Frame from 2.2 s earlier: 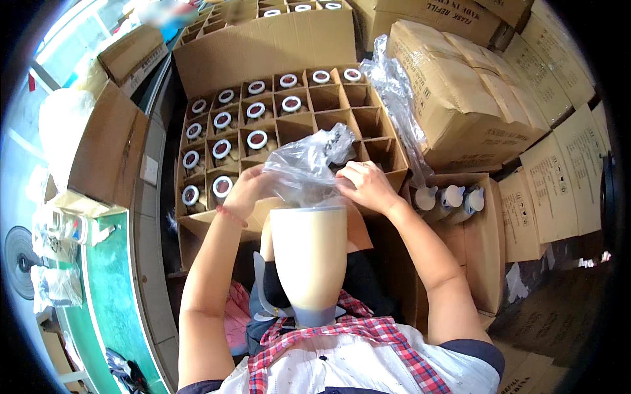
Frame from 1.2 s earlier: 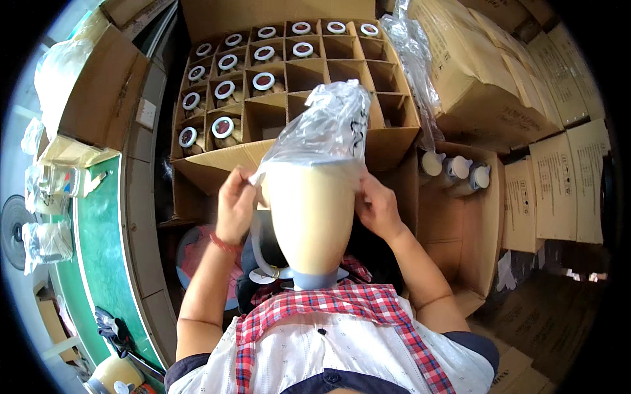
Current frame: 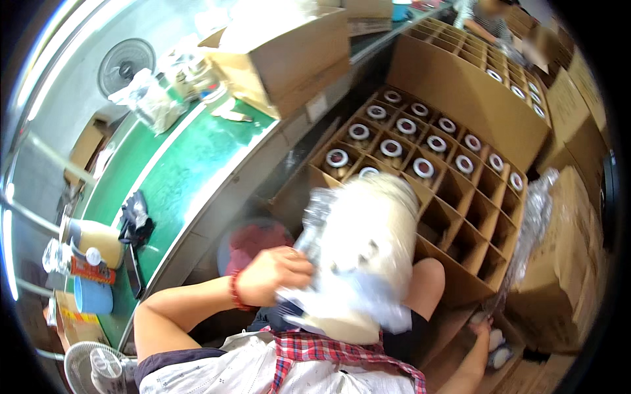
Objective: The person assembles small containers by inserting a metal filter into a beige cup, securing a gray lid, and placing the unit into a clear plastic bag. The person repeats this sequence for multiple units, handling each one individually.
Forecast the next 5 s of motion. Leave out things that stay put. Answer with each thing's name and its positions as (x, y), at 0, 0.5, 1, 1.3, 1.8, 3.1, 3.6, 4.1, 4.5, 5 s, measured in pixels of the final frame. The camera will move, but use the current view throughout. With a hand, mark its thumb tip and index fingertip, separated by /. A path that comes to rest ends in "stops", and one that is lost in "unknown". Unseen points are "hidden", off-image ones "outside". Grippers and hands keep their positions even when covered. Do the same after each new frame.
beige flask body: (363, 251) (134, 147) (137, 131) stops
clear plastic bag: (355, 256) (128, 142) (134, 129) stops
beige flask body: (482, 339) (480, 348) (485, 297) (369, 304) (399, 302) (396, 292) (387, 292) stops
round gray lid: hidden hidden (496, 229) (409, 265) (437, 268) (423, 253) (362, 170) (318, 170) (375, 156) (379, 174)
silvery glass flask liner: (369, 176) (369, 176) (369, 176) (369, 176) (369, 176) (369, 176) (374, 172) (381, 167) (429, 187) (428, 216)
left hand: (293, 289)/(300, 281) (119, 144)/(117, 148) (259, 128)/(260, 113) (392, 237)/(399, 248) (419, 245)/(425, 250) (402, 230)/(424, 209) (331, 170)/(341, 170) (342, 179)/(359, 182) (402, 164)/(430, 175) (407, 192)/(424, 203)
right hand: (469, 327)/(484, 314) (484, 343)/(507, 337) (465, 353)/(492, 335) (410, 329)/(420, 315) (468, 247)/(444, 241) (459, 217)/(438, 218) (384, 196)/(385, 179) (394, 182)/(399, 174) (449, 218)/(462, 181) (454, 208)/(448, 193)

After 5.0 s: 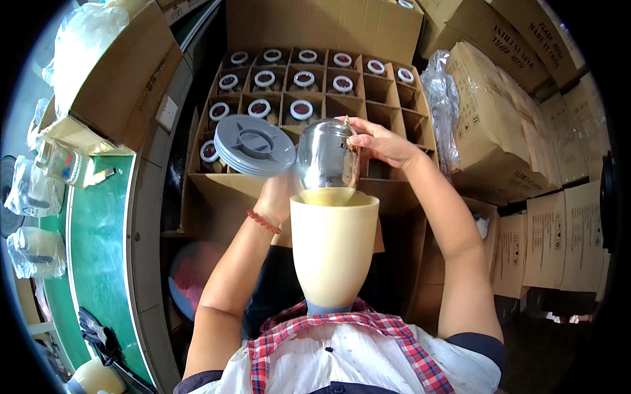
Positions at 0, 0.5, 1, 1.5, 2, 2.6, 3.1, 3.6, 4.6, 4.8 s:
beige flask body: (333, 249) (333, 249) (333, 249) (333, 249) (333, 249) (333, 249) (333, 249) (334, 253) (325, 260) (338, 253)
round gray lid: (254, 146) (235, 159) (249, 154) (321, 154) (350, 108) (358, 122) (335, 156) (341, 198) (332, 208) (355, 203)
silvery glass flask liner: (328, 158) (333, 199) (331, 212) (338, 208) hidden hidden hidden hidden hidden hidden
left hand: (292, 148)/(317, 146) (267, 168)/(285, 158) (233, 181)/(237, 167) (288, 176)/(286, 148) (349, 172)/(357, 150) (338, 153)/(325, 115) (344, 217)/(352, 212) (300, 195)/(317, 195) (283, 204)/(310, 205) (324, 204)/(333, 183)
right hand: (352, 136)/(337, 122) (351, 212)/(336, 184) (336, 221)/(353, 202) (369, 129)/(335, 134) (391, 146)/(373, 130) (405, 156)/(381, 147) (388, 158)/(365, 158) (377, 200)/(362, 199) (347, 224)/(347, 217) (376, 154)/(343, 170)

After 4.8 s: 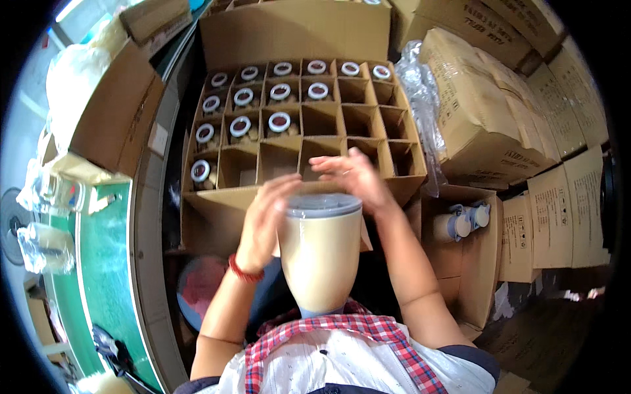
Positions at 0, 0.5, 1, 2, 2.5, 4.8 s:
beige flask body: (320, 256) (313, 261) (312, 263) (333, 254) (334, 254) (330, 261)
round gray lid: (321, 205) (312, 211) (307, 218) (345, 202) (345, 198) (339, 218)
left hand: (290, 209)/(300, 189) (275, 208)/(292, 215) (269, 215)/(285, 222) (346, 220)/(347, 211) (346, 209)/(346, 199) (303, 222)/(317, 227)
right hand: (343, 155)/(313, 176) (343, 191)/(335, 186) (342, 204)/(329, 201) (328, 168)/(305, 191) (333, 164)/(309, 188) (341, 215)/(325, 210)

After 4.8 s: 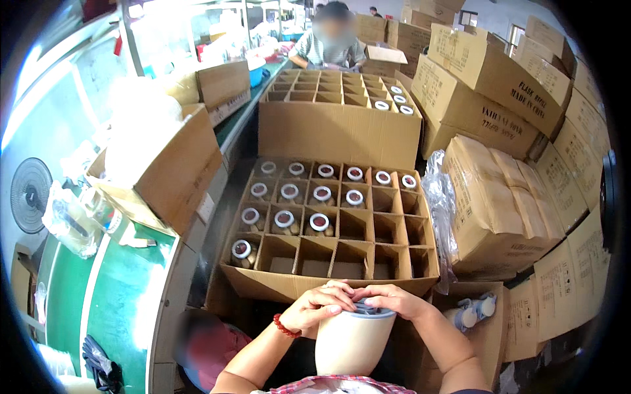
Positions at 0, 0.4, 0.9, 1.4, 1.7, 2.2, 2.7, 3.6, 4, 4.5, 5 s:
beige flask body: (353, 341) (360, 364) (370, 361) (348, 333) (348, 333) (348, 333) (348, 333) (319, 330) (301, 324) (58, 269) (56, 261)
round gray lid: (364, 308) (377, 343) (393, 339) (344, 294) (357, 290) (357, 290) (357, 290) hidden hidden hidden hidden
clear plastic bag: hidden hidden (451, 245) (440, 225) (441, 231) (359, 227) (354, 252) (315, 323) (299, 334) (54, 265) (51, 257)
beige flask body: (458, 319) (458, 319) (458, 319) (458, 319) (458, 319) (458, 319) (458, 319) (447, 314) (447, 324) (456, 329) (406, 283)
left hand: (339, 309)/(348, 314) (352, 313)/(353, 317) (338, 362)/(338, 351) (300, 329)/(303, 324) (337, 277)/(330, 263) (324, 253)/(332, 248) (303, 316)/(307, 310) (291, 367)/(303, 359) (272, 371)/(274, 357) (53, 275)/(56, 278) (137, 241)/(129, 232)
right hand: (367, 306)/(353, 301) (386, 359)/(397, 343) (397, 337)/(398, 339) (438, 280)/(442, 274) (444, 236)/(435, 240) (373, 273)/(380, 253) (385, 311)/(385, 306) (457, 313)/(470, 304) (449, 320)/(466, 311) (457, 298)/(471, 294) (451, 318)/(432, 311)

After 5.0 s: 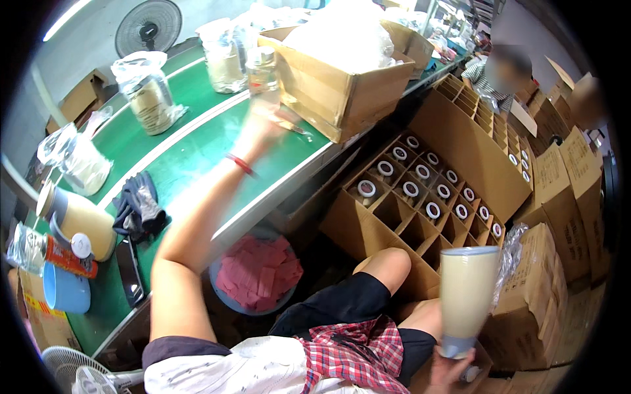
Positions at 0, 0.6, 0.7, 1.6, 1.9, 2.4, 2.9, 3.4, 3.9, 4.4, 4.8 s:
beige flask body: (466, 298) (414, 324) (410, 315) (413, 313) (421, 317) (412, 307) stops
round gray lid: (470, 251) (448, 299) (437, 290) (430, 291) (444, 292) (448, 282) (454, 262) (426, 211) (383, 190) (383, 195) (407, 196)
silvery glass flask liner: (432, 212) (432, 212) (432, 212) (432, 212) (432, 212) (432, 212) (432, 212) (432, 212) (432, 212) (446, 203) (443, 228)
left hand: (293, 119)/(284, 107) (458, 280)/(455, 281) (432, 258)/(439, 263) (435, 256)/(441, 259) (455, 326)/(467, 286) (424, 230)/(429, 237) (454, 270)/(460, 247) (417, 200)/(417, 203) (369, 188)/(375, 188) (408, 207)/(414, 210) (432, 211)/(445, 216)
right hand: (473, 347)/(462, 335) (471, 296)/(457, 290) (467, 290)/(451, 288) (461, 276)/(446, 268) (455, 246)/(432, 234) (475, 274)/(463, 264) (440, 239)/(422, 238) (442, 225)/(465, 201) (434, 217)/(436, 208) (450, 215)/(454, 210) (468, 262)/(481, 234)

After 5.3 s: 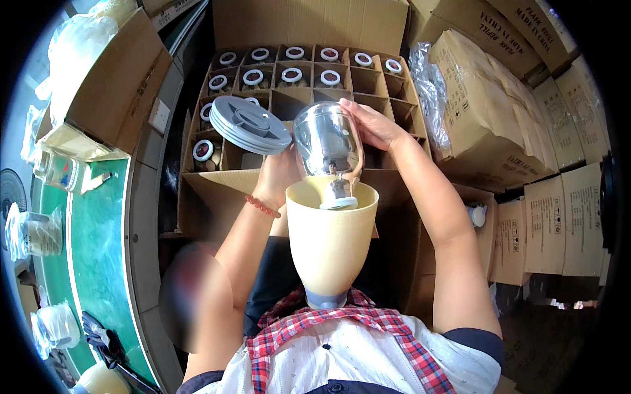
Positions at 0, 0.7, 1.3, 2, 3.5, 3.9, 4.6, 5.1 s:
beige flask body: (331, 243) (331, 243) (331, 243) (331, 243) (325, 254) (335, 256) (337, 256) (344, 261)
round gray lid: (250, 125) (205, 158) (248, 134) (283, 125) (325, 206) (342, 209) (348, 208) (349, 211)
silvery glass flask liner: (328, 148) (332, 202) (333, 206) (333, 205) hidden hidden hidden hidden
left hand: (292, 135)/(316, 124) (222, 176)/(241, 165) (232, 166)/(226, 146) (257, 158)/(253, 133) (277, 193)/(301, 207) (299, 203)/(314, 203) (321, 224)/(330, 222) (365, 238)/(364, 228)
right hand: (344, 98)/(329, 113) (355, 210)/(338, 194) (341, 216)/(334, 193) (330, 206)/(346, 188) (358, 220)/(355, 218) (377, 203)/(369, 211) (388, 195)/(358, 206) (385, 176)/(352, 206)

